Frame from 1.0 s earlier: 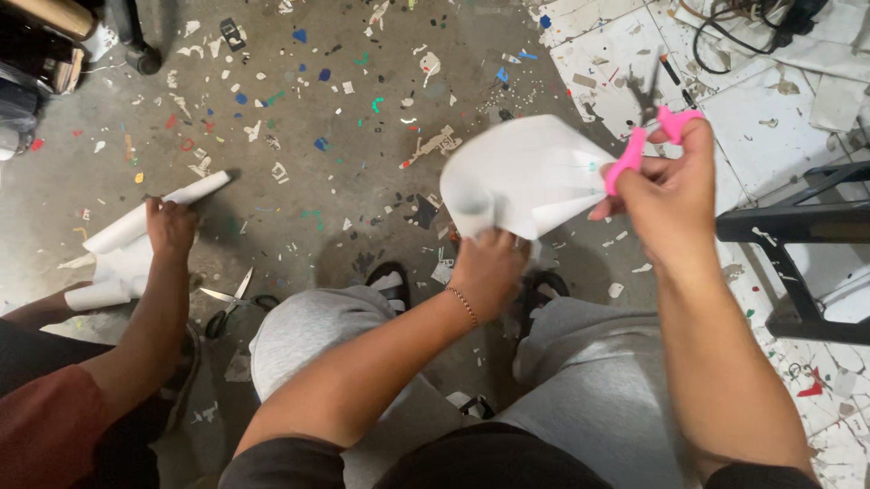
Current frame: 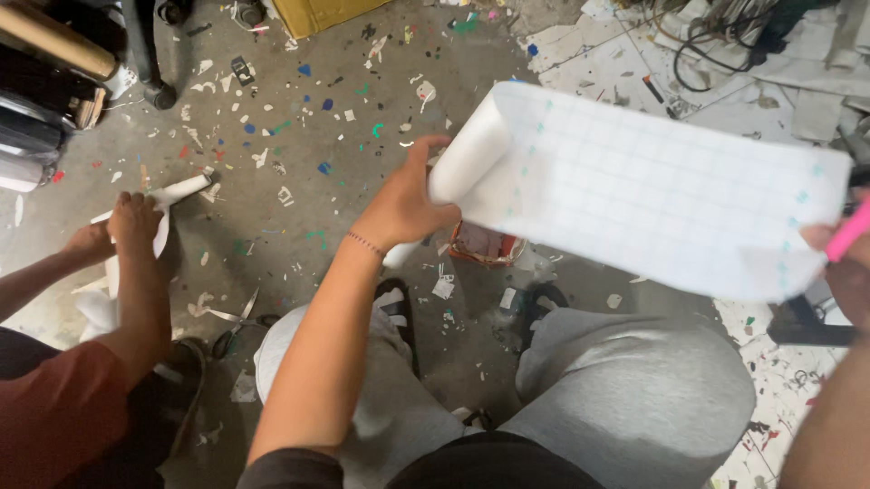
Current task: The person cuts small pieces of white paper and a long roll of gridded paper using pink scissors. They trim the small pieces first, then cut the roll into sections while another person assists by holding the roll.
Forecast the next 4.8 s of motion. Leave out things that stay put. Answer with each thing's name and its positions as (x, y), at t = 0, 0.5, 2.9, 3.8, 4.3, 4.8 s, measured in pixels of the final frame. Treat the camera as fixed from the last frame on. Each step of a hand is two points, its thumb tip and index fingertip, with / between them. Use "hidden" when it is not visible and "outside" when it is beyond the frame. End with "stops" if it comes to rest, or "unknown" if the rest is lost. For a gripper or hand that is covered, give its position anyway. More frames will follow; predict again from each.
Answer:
pink-handled scissors: (851, 228) (793, 313) hidden (804, 438) (817, 459) outside
long roll of white gridded paper: (632, 190) (551, 283) (535, 342) (560, 372) (595, 400) (606, 404)
left hand: (450, 209)/(440, 139) (366, 242)/(343, 186) (221, 240)/(207, 275) (398, 256)/(375, 260) (488, 260)/(476, 261) (509, 278)/(510, 292)
right hand: (803, 238)/(806, 219) (754, 323)/(765, 301) (799, 338)/(791, 340) (835, 422)/(813, 427) (795, 424)/outside outside

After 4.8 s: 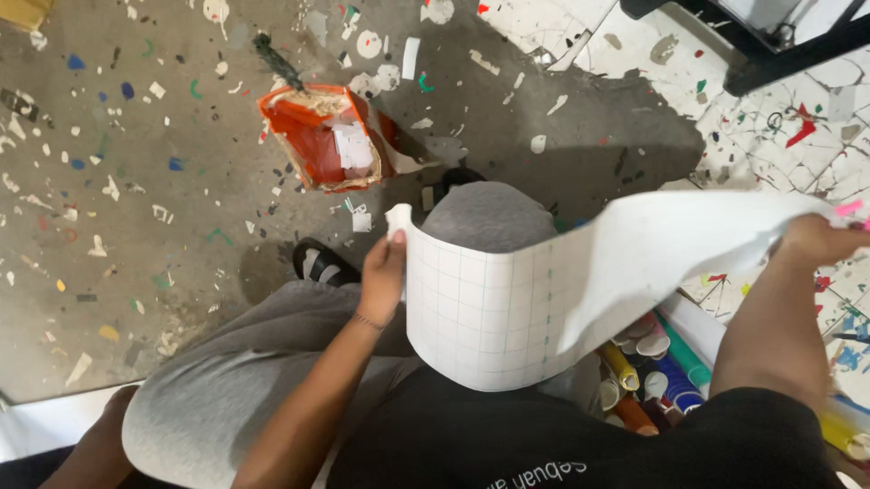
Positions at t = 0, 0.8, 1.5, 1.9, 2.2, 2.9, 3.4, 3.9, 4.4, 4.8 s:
pink-handled scissors: (854, 212) (627, 303) (542, 309) (558, 302) (554, 298) (533, 291) (521, 291) (575, 231) (638, 199) (671, 195)
long roll of white gridded paper: (544, 306) (510, 271) (543, 253) (538, 242) (540, 243) (537, 249) (508, 258) (505, 259) (496, 257) (472, 262)
left hand: (398, 237)/(412, 244) (433, 263)/(435, 276) (515, 270)/(490, 285) (508, 297)/(510, 247) (516, 312)/(504, 223) (496, 277)/(486, 285) (413, 273)/(410, 276) (402, 270)/(393, 274) (347, 257)/(338, 263) (270, 272)/(256, 282)
right hand: outside (562, 302)/(621, 274) (485, 308)/(533, 270) (499, 306)/(532, 259) (497, 297)/(533, 253) (487, 301)/(538, 236) (473, 293)/(512, 259) (534, 237)/(572, 197) (601, 205)/(617, 190) (638, 202)/(643, 194)

